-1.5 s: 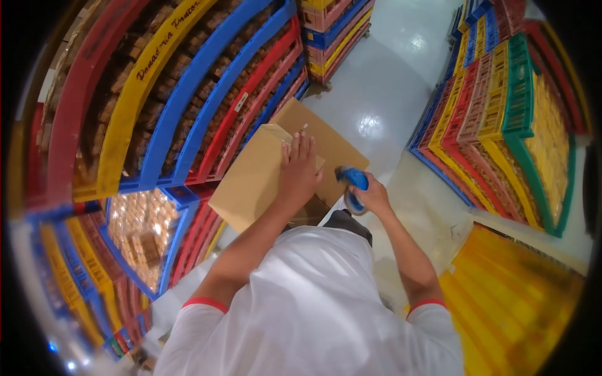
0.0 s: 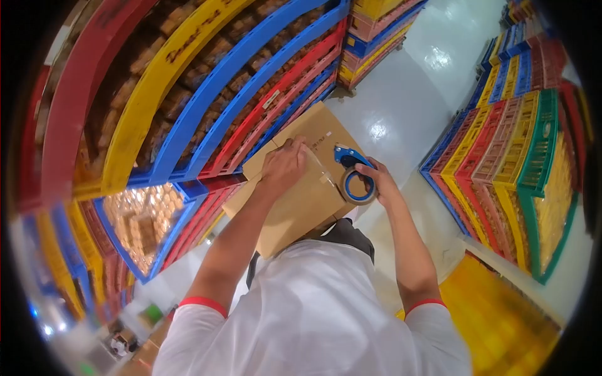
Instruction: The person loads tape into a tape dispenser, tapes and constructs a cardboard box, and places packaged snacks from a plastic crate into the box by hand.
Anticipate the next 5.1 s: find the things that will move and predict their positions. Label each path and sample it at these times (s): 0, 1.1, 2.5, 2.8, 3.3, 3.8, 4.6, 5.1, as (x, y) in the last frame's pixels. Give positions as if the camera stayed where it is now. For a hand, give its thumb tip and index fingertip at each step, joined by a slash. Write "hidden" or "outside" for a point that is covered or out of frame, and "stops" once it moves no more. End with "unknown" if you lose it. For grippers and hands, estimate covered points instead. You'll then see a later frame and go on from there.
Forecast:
brown cardboard box: (287, 199) (298, 200) (295, 202) (294, 200) (292, 194) (297, 198) stops
blue dispenser with tan tape: (356, 176) (372, 203) (343, 185) (327, 168) (320, 165) (329, 172) (392, 217) (376, 186)
left hand: (303, 150)/(304, 143) (321, 161)/(312, 141) (312, 136)/(314, 138) (299, 128)/(301, 133) (291, 139)/(290, 132) (307, 127)/(311, 135) (358, 201)/(359, 166) (348, 198)/(363, 163)
right hand: (354, 160)/(355, 161) (379, 194)/(374, 195) (350, 204)/(356, 167) (336, 187)/(333, 149) (327, 182)/(323, 148) (339, 192)/(338, 160) (375, 219)/(373, 200) (382, 183)/(379, 179)

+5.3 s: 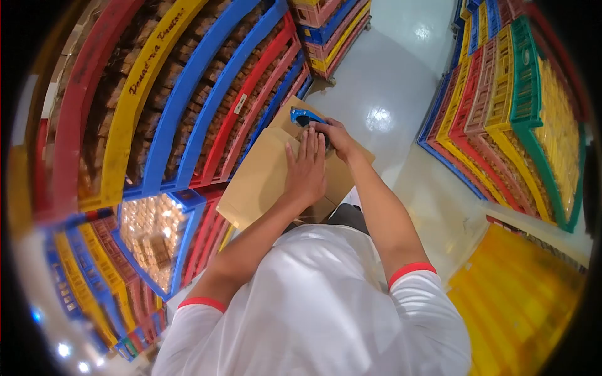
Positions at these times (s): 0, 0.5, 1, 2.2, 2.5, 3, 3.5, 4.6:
brown cardboard box: (268, 180) (276, 192) (275, 193) (275, 188) (290, 164) (309, 181) (274, 161) (278, 165)
blue dispenser with tan tape: (312, 125) (294, 169) (327, 150) (349, 151) (371, 133) (371, 152) (312, 119) (377, 51)
left hand: (323, 176)/(319, 135) (258, 146)/(257, 146) (271, 140)/(273, 132) (213, 191)/(221, 185) (227, 201)/(238, 187) (225, 199)/(240, 185) (231, 208)/(217, 198) (234, 202)/(220, 192)
right hand: (314, 124)/(316, 124) (295, 170)/(295, 142) (317, 135)/(322, 132) (354, 151)/(347, 147) (377, 136)/(354, 132) (382, 154)/(367, 147) (323, 114)/(316, 109) (368, 78)/(372, 66)

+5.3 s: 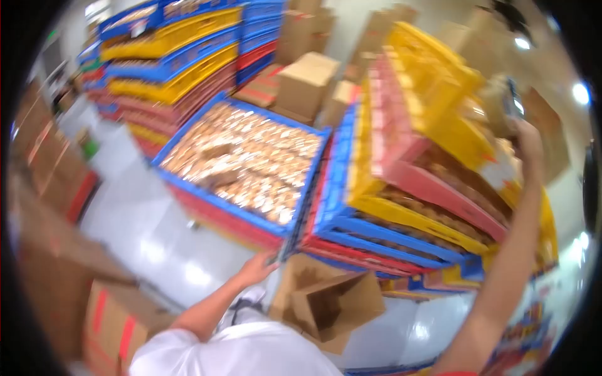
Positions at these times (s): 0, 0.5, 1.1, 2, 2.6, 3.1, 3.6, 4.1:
brown cardboard box: (337, 303) (337, 303) (337, 303) (337, 303) (337, 303) (337, 303) (334, 309) (331, 315)
blue dispenser with tan tape: (503, 108) hidden hidden hidden (491, 110) (491, 110) hidden hidden
blue dispenser with red tape: hidden hidden hidden hidden (368, 262) (539, 140) hidden hidden
left hand: (278, 266)/(274, 252) (251, 282)/(247, 269) unknown
right hand: (511, 115)/(509, 129) (510, 102)/(504, 110) (320, 227)/(316, 211) (135, 205)/(132, 191) (363, 284)/(397, 250) (542, 146)/(542, 153) unknown

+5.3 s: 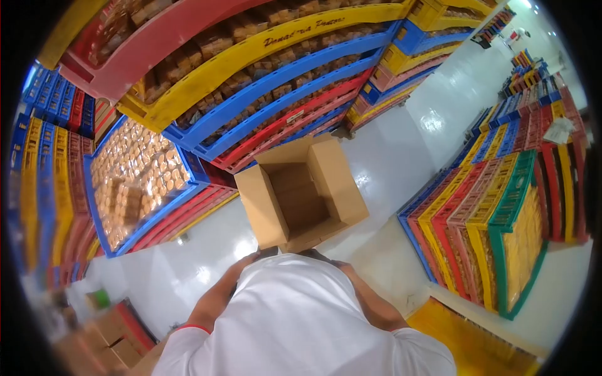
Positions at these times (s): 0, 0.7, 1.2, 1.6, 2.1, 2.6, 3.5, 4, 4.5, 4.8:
brown cardboard box: (299, 196) (299, 196) (299, 196) (299, 196) (299, 196) (298, 196) (310, 188) (306, 190) (259, 189) (259, 189)
left hand: (260, 255)/(260, 254) (248, 249)/(246, 246) (245, 247)/(243, 243) (243, 245)/(242, 239) (250, 205)/(239, 194) (280, 204)/(252, 189) (260, 184)/(258, 188) (205, 236)/(199, 227) (163, 252)/(166, 247) (141, 258)/(142, 252)
right hand: (332, 267)/(330, 261) (338, 265)/(338, 260) (337, 268)/(339, 260) (326, 270)/(326, 257) (348, 261)/(349, 259) (321, 192)/(333, 173) (354, 196)/(350, 193) (333, 190)/(350, 174) (144, 248)/(138, 234) (132, 235)/(138, 220)

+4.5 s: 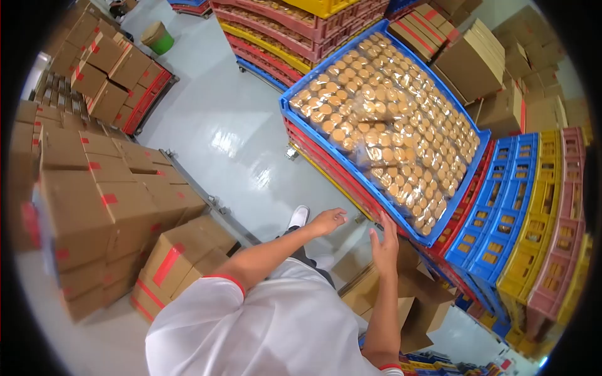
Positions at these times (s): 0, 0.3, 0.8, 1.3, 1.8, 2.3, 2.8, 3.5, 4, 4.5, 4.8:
clear pack of round biscuits: (381, 103) (381, 103) (381, 103) (392, 107) (408, 121) (426, 129) (420, 127) (420, 127) (420, 127) (420, 127) (426, 127)
clear pack of round biscuits: (386, 149) (386, 149) (406, 152) (410, 147) (435, 148) (447, 141) (441, 150) (441, 150) (441, 150) (447, 145) (444, 143)
clear pack of round biscuits: hidden hidden hidden hidden hidden (384, 154) (384, 154) (390, 168) (380, 155) (391, 87) (411, 107)
left hand: (345, 220)/(344, 213) (335, 198)/(332, 185) (388, 178)/(383, 158) (385, 113)/(399, 89) (406, 110)/(410, 120) (423, 117)/(421, 115) (357, 150)/(366, 145) (370, 181)/(373, 198) (385, 134)/(396, 149) (408, 94)/(407, 67) (428, 112)/(429, 86)
right hand: (375, 230)/(386, 213) (374, 191)/(384, 185) (412, 154)/(425, 153) (398, 157)/(423, 139) (433, 152)/(453, 145) (446, 139)/(463, 136) (397, 182)/(403, 174) (411, 177)/(412, 175) (420, 172)/(418, 172) (457, 155)/(461, 156) (449, 138)/(458, 145)

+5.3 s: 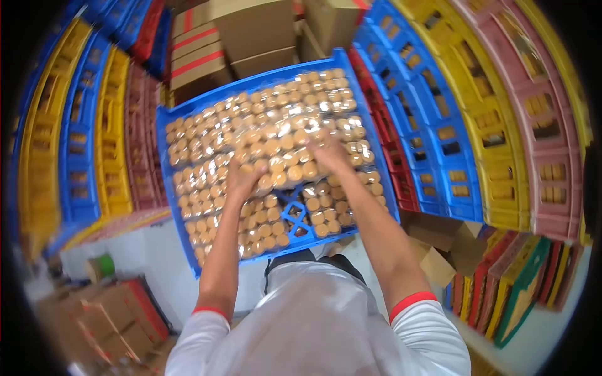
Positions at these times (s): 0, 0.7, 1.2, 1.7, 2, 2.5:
clear pack of round biscuits: (282, 153) (461, 270) (459, 242) (450, 245) (447, 249) (457, 252)
clear pack of round biscuits: (311, 145) (487, 283) (470, 255) (461, 257) (458, 261) (467, 265)
clear pack of round biscuits: (252, 160) (449, 259) (455, 232) (446, 235) (443, 239) (456, 239)
left hand: (267, 169)/(236, 157) (452, 289)/(472, 262) (468, 242)/(465, 223) (464, 238)/(454, 219) (461, 241)/(454, 222) (468, 251)/(468, 230)
right hand: (306, 141)/(327, 129) (471, 295)/(483, 290) (478, 259)/(486, 258) (473, 260)/(480, 258) (470, 264)/(480, 260) (473, 273)/(486, 272)

